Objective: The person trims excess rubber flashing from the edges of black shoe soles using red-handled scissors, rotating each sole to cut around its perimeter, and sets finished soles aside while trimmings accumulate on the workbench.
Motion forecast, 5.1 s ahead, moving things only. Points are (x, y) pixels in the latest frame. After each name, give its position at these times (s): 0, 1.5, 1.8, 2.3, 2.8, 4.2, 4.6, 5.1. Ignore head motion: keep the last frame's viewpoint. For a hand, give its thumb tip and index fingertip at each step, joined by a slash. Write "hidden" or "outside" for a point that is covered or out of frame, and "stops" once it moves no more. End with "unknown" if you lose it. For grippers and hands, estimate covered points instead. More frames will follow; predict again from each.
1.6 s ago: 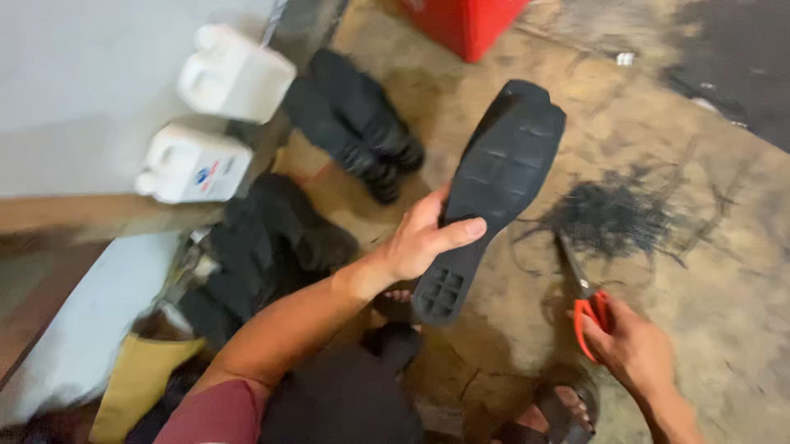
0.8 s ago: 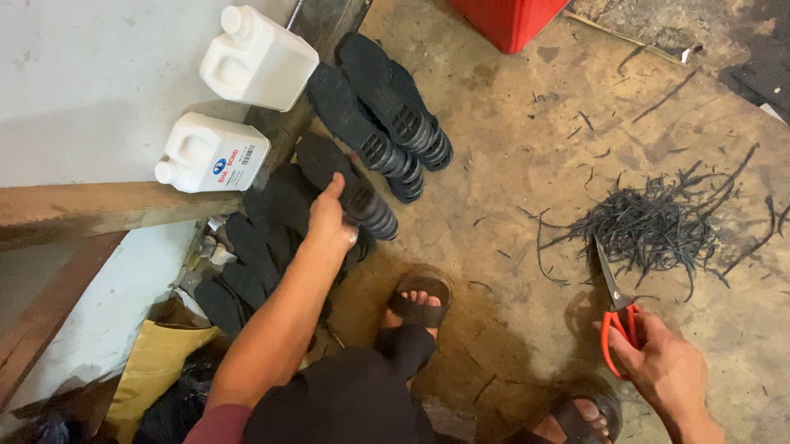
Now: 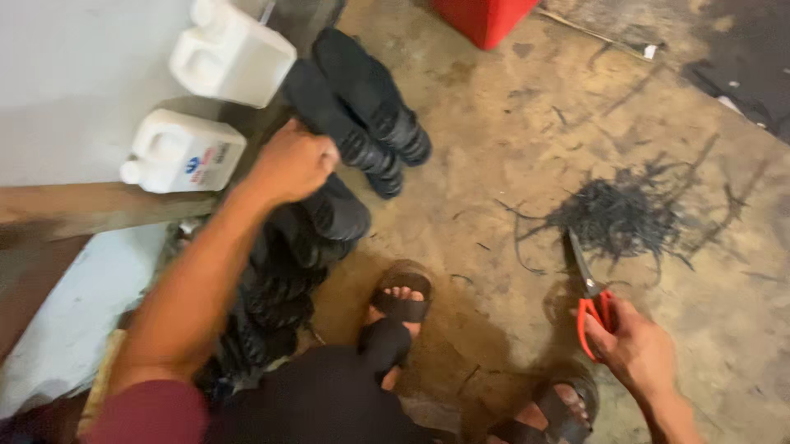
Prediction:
red-handled scissors: (590, 291) (610, 326) (554, 259) (560, 296) (596, 291) (613, 319) stops
black rubber shoe sole: (326, 109) (326, 109) (326, 109) (362, 153) (593, 249) (587, 222) (589, 225) (595, 231)
left hand: (332, 158)/(332, 164) (367, 186)/(358, 182) (415, 114)/(378, 93) (370, 47)/(338, 13) (542, 233)/(553, 191) (544, 231)/(561, 211) (548, 237)/(563, 214) (550, 243)/(567, 222)
right hand: (581, 316)/(606, 302) (618, 351)/(626, 327) (552, 278)/(563, 257) (564, 321)/(578, 303) (579, 305)/(595, 307) (589, 348)/(622, 329) (587, 349)/(625, 319) (587, 348)/(626, 343)

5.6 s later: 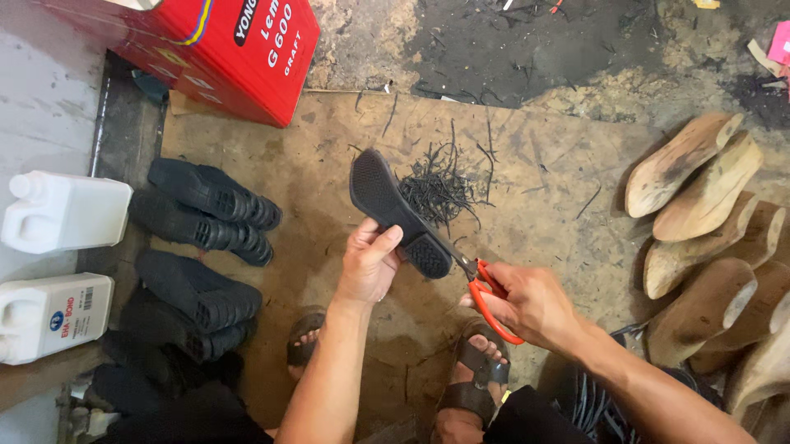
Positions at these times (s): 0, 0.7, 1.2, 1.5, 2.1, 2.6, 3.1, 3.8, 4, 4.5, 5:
red-handled scissors: (472, 270) (471, 270) (467, 264) (476, 261) (473, 255) (469, 260) (465, 255) (466, 249) (474, 255) (482, 255) (479, 259)
black rubber shoe sole: (395, 213) (393, 216) (407, 224) (413, 222) (401, 220) (413, 230) (418, 239) (423, 243) (421, 240) (396, 232) (405, 244)
left hand: (397, 231)/(402, 211) (404, 234)/(401, 218) (424, 247)/(426, 229) (426, 241)/(428, 224) (387, 219)/(381, 192) (403, 235)/(398, 201) (410, 244)/(408, 210) (405, 238)/(413, 210) (409, 235)/(417, 214) (385, 227)/(393, 200) (397, 239)/(404, 213)
right hand: (467, 302)/(491, 288) (467, 303)/(485, 288) (462, 287)/(478, 278) (470, 287)/(469, 274) (461, 288)/(491, 274) (458, 289)/(492, 275) (459, 293)/(483, 258) (459, 286)/(491, 267) (461, 289)/(493, 276) (474, 293)/(501, 273) (473, 299)/(502, 277)

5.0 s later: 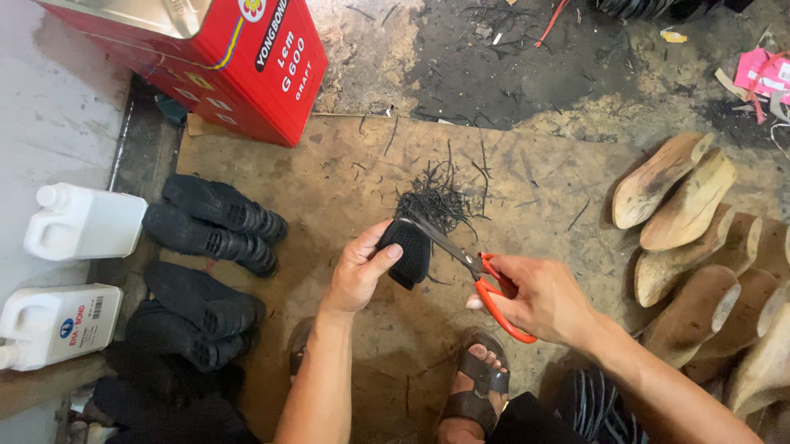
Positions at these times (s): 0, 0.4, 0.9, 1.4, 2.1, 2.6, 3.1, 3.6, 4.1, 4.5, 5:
red-handled scissors: (476, 266) (478, 269) (486, 268) (480, 258) (482, 239) (467, 266) (469, 269) (468, 269) (479, 278) stops
black rubber shoe sole: (406, 253) (407, 255) (408, 259) (431, 274) (415, 231) (353, 211) (358, 213) (370, 216) (378, 223) (382, 224) (384, 223)
left hand: (398, 249)/(405, 224) (399, 252)/(407, 230) (400, 257)/(409, 234) (426, 273)/(438, 247) (410, 242)/(411, 219) (369, 230)/(363, 204) (375, 232)/(368, 205) (390, 243)/(387, 219) (394, 254)/(395, 228) (398, 260)/(396, 225) (396, 259)/(394, 218)
right hand: (472, 304)/(499, 284) (474, 306)/(505, 286) (489, 306)/(508, 276) (474, 295)/(487, 279) (460, 277)/(474, 268) (459, 304)/(475, 264) (463, 305)/(480, 271) (464, 305)/(491, 288) (476, 314)/(511, 303) (473, 316)/(493, 300) (474, 313)/(504, 303)

